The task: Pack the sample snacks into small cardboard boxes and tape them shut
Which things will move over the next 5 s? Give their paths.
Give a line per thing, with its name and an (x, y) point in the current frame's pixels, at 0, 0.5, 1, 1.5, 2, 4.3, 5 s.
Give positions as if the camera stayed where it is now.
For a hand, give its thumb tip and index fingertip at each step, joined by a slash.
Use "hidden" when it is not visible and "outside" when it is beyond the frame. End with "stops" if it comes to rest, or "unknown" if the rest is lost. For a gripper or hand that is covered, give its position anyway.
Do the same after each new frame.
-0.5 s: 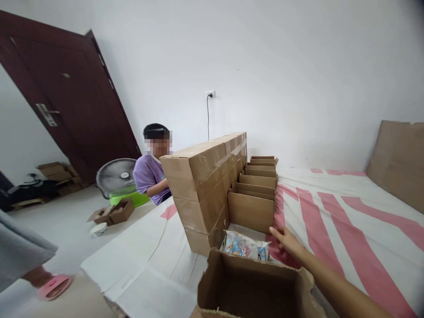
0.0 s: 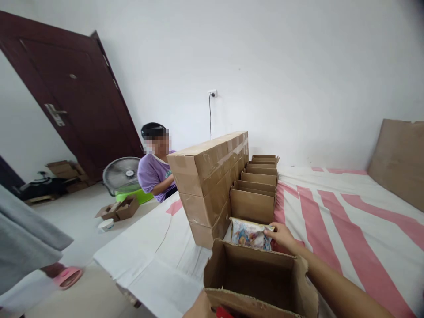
red snack packet with clear window: (224, 313) (224, 313) (224, 313) outside (272, 302) hidden hidden
white cartoon snack packet: (250, 235) (253, 226) (253, 226) hidden hidden hidden hidden
small open cardboard box: (257, 281) (260, 283) (251, 245) (250, 234) stops
small open cardboard box: (252, 202) (252, 202) (252, 202) (252, 202) (252, 202) (256, 194) (255, 193)
left hand: (226, 288)/(230, 282) outside/(238, 301) (234, 267)/(229, 252) (233, 277)/(231, 288) (237, 295)/(230, 269) unknown
right hand: (263, 231)/(267, 232) (290, 265)/(288, 260) (285, 273)/(280, 261) (299, 302)/(295, 297) outside/(274, 295) (266, 210)/(276, 192) (266, 204)/(275, 189)

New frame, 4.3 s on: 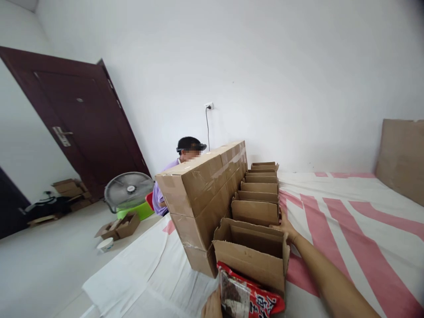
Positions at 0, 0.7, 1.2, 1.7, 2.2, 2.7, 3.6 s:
red snack packet with clear window: hidden hidden (250, 301) (249, 306) (247, 298) (246, 297) (245, 292)
right hand: (267, 225)/(277, 203) (267, 218)/(276, 200) (278, 227)/(278, 222) (300, 301)/(292, 276) outside outside outside

